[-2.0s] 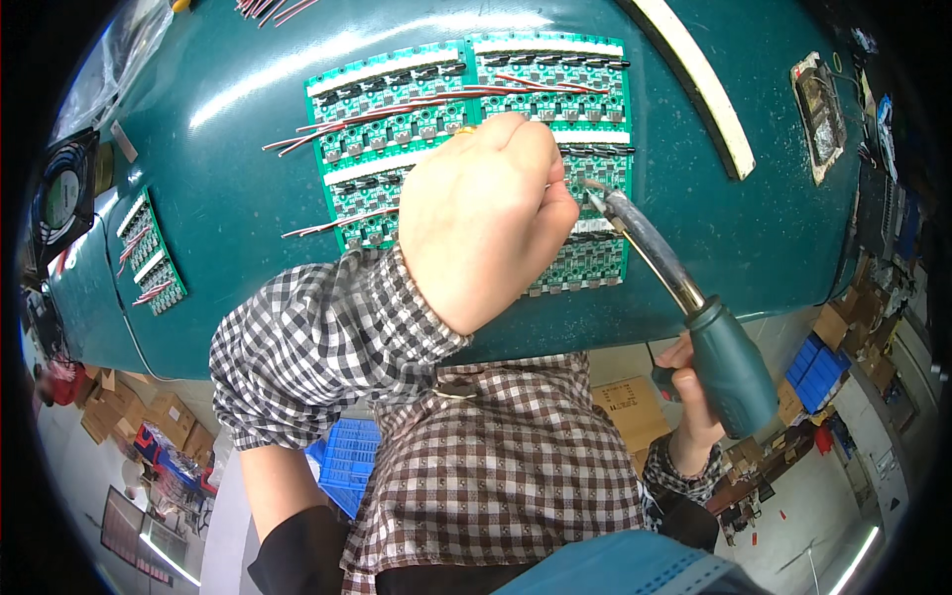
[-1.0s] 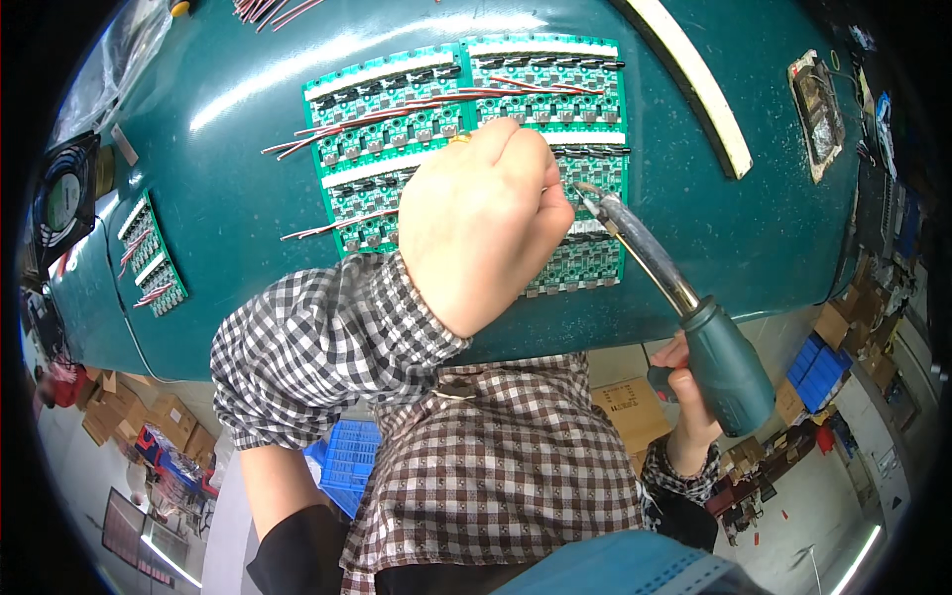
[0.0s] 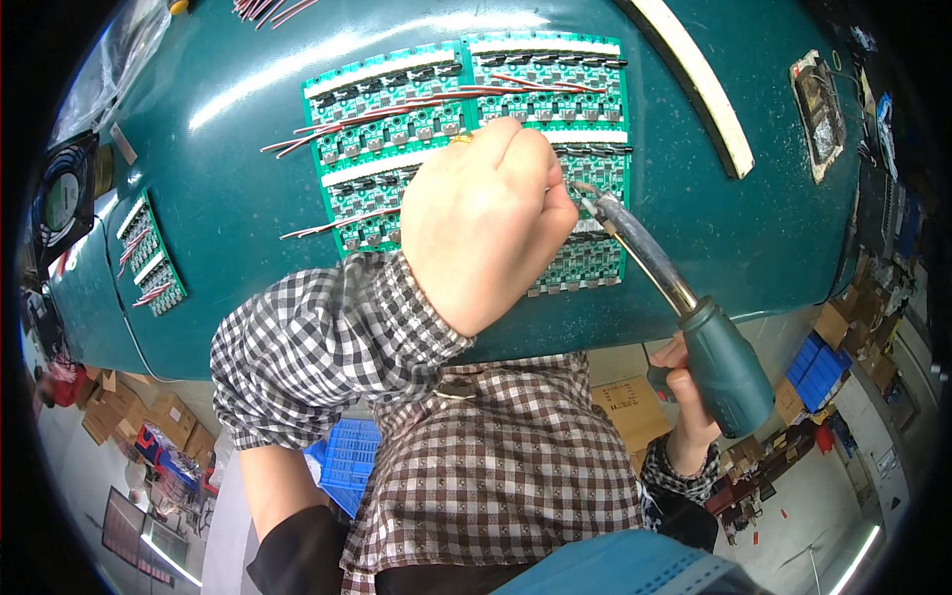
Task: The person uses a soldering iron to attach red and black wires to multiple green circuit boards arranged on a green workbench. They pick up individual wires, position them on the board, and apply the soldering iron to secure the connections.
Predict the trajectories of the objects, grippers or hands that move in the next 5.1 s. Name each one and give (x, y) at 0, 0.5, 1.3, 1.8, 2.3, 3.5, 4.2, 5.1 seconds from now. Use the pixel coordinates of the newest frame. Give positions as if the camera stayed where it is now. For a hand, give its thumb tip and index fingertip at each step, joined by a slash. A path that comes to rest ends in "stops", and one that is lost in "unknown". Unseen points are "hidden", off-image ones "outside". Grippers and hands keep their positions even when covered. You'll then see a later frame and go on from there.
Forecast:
green soldering gun: (707, 323) (705, 322) (712, 322) (707, 321) (704, 321) (779, 284) (794, 227) (786, 225)
short red, black and white wire: hidden hidden hidden hidden hidden outside (680, 224) (639, 245)
right hand: (646, 377)/(679, 331) (645, 376)/(679, 329) (649, 378)/(689, 322) (648, 378)/(681, 327) (645, 377)/(679, 328) (771, 329)/(739, 288) (772, 285)/(739, 220) (740, 261)/(738, 211)

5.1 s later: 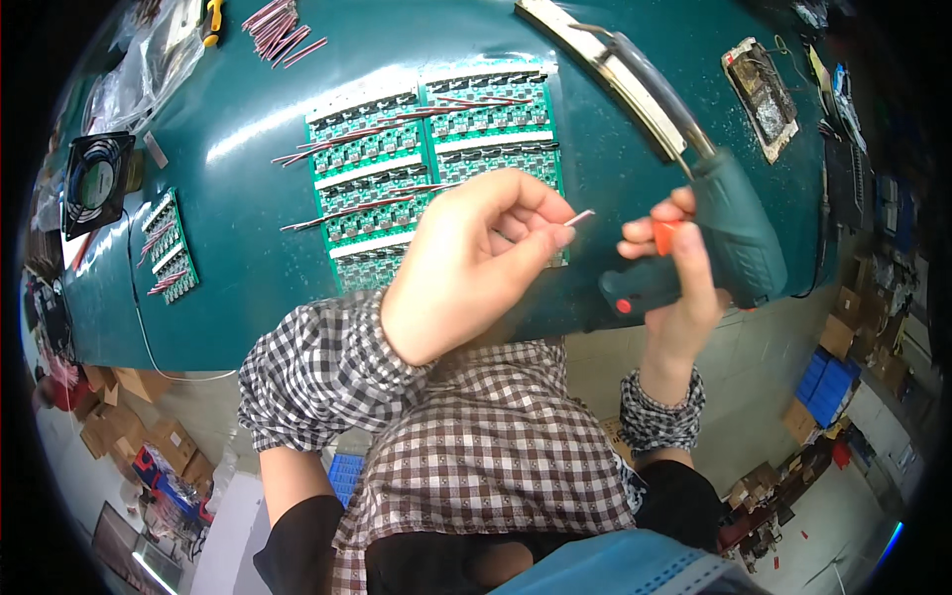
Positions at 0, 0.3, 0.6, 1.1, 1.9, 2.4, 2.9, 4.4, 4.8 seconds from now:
green soldering gun: (718, 186) (762, 251) (749, 273) (731, 277) (697, 291) (686, 293) (678, 295) (691, 294) (879, 348)
short red, black and white wire: (574, 220) (531, 206) (492, 195) (498, 183) (509, 183) hidden hidden hidden hidden
left hand: (561, 237)/(559, 221) (479, 189)/(476, 184) (497, 189)/(494, 178) (506, 181)/(503, 172) stops
right hand: (677, 225)/(673, 185) (757, 292)/(723, 249) (742, 316)/(709, 272) (722, 320)/(697, 278) (668, 343)/(664, 311) (635, 348)/(662, 301) (624, 351)/(656, 306) (652, 342)/(663, 311) (845, 323)/(844, 293)

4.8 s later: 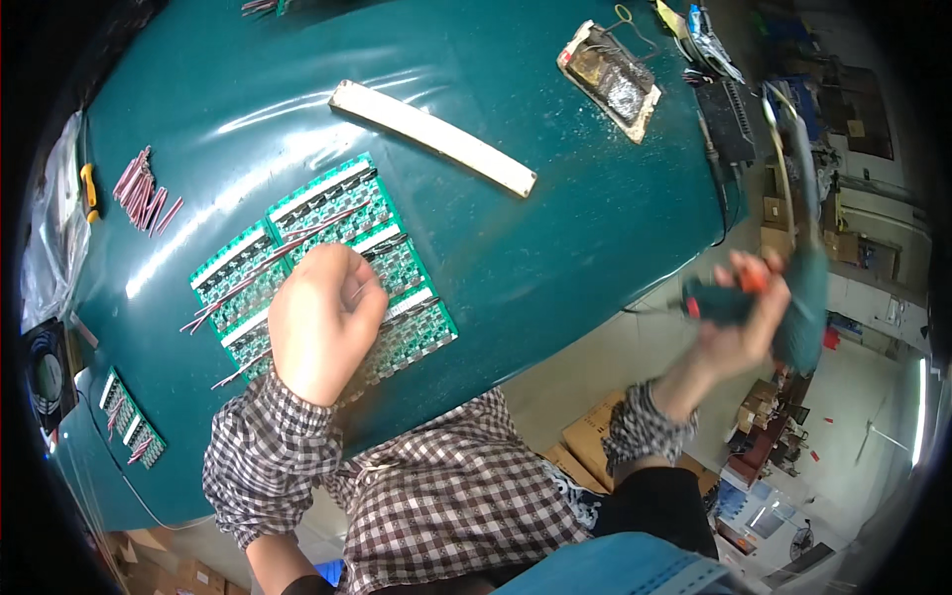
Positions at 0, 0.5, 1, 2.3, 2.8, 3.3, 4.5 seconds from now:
green soldering gun: (803, 271) (678, 243) (608, 297) (575, 323) (571, 326) (565, 327) (574, 326)
right hand: (756, 265)/(747, 232) (684, 270)/(646, 251) (601, 353)/(584, 305) (541, 386)/(555, 343) (536, 391)/(555, 341) (531, 390)/(546, 350) (537, 395)/(556, 345)

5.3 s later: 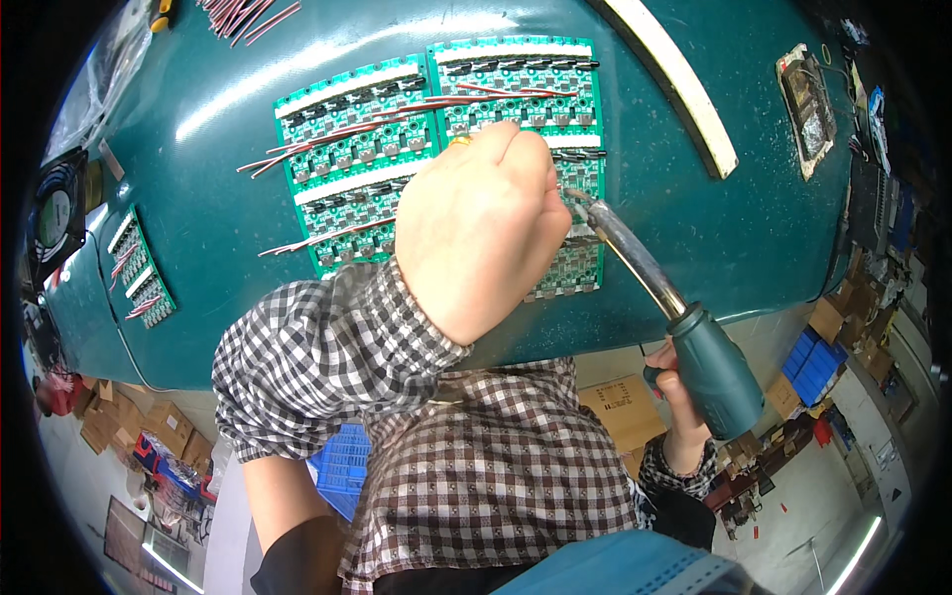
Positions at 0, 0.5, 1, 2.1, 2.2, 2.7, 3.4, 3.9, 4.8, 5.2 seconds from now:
green soldering gun: (695, 329) (697, 329) (703, 330) (767, 278) (766, 273) (760, 264) (760, 260) (760, 262) (762, 207) (767, 225)
short red, black and white wire: (272, 24) (272, 24) (272, 24) (272, 24) (272, 24) (286, 21) (304, 20) (308, 10) (653, 288) (660, 279)
left hand: (533, 191)/(533, 183) (535, 191)/(531, 184) (532, 189)/(531, 184) (522, 199)/(524, 189) (481, 194)/(486, 178) (273, 35)/(262, 23) (302, 36)/(288, 34) (294, 19)/(286, 24) (605, 280)/(599, 266) (633, 285)/(627, 265)
right hand: (637, 376)/(664, 342) (638, 378)/(667, 341) (643, 380)/(674, 337) (771, 311)/(730, 279) (769, 311)/(729, 276) (762, 290)/(730, 264) (758, 283)/(728, 260) (756, 286)/(726, 261) (659, 281)/(709, 204) (660, 269)/(713, 214)

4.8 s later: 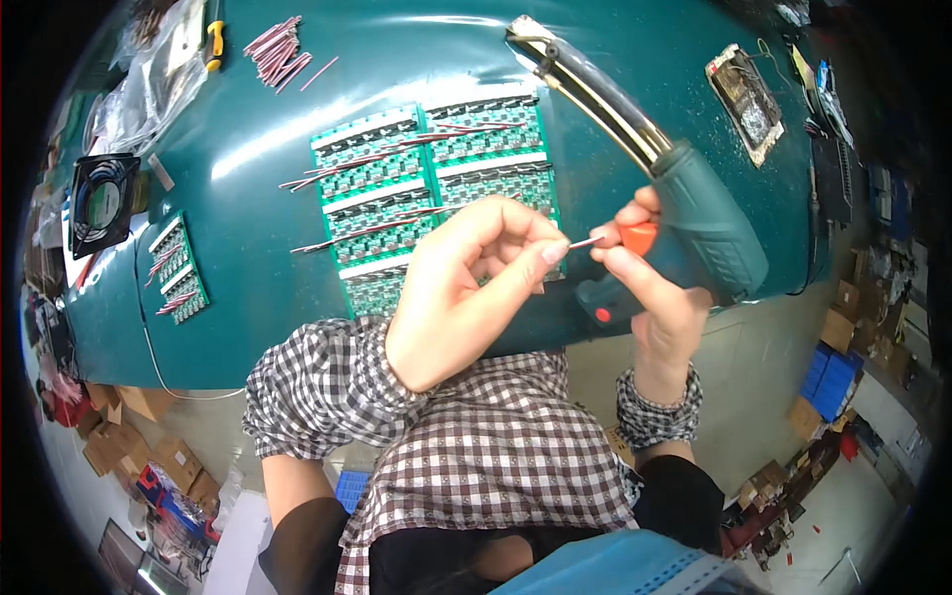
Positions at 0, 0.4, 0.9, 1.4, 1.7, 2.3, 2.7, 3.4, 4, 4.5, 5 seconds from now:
green soldering gun: (683, 178) (691, 192) (691, 192) (765, 256) (743, 294) (711, 291) (693, 298) (682, 301) (676, 304) stops
short red, black and white wire: (582, 244) (598, 247) (594, 237) (491, 197) (488, 204) (517, 194) hidden hidden hidden hidden hidden
left hand: (551, 252)/(548, 245) (582, 261)/(576, 247) (579, 251)/(572, 237) (483, 203)/(475, 201) (501, 203)/(497, 194) (519, 196)/(515, 191) stops
right hand: (605, 257)/(640, 190) (605, 247)/(643, 195) (606, 243)/(643, 193) (757, 301)/(724, 254) (731, 337)/(720, 280) (698, 335)/(685, 289) (658, 347)/(670, 309) (634, 352)/(658, 313) (627, 353)/(653, 320) (623, 358)/(658, 310) (625, 357)/(660, 313)

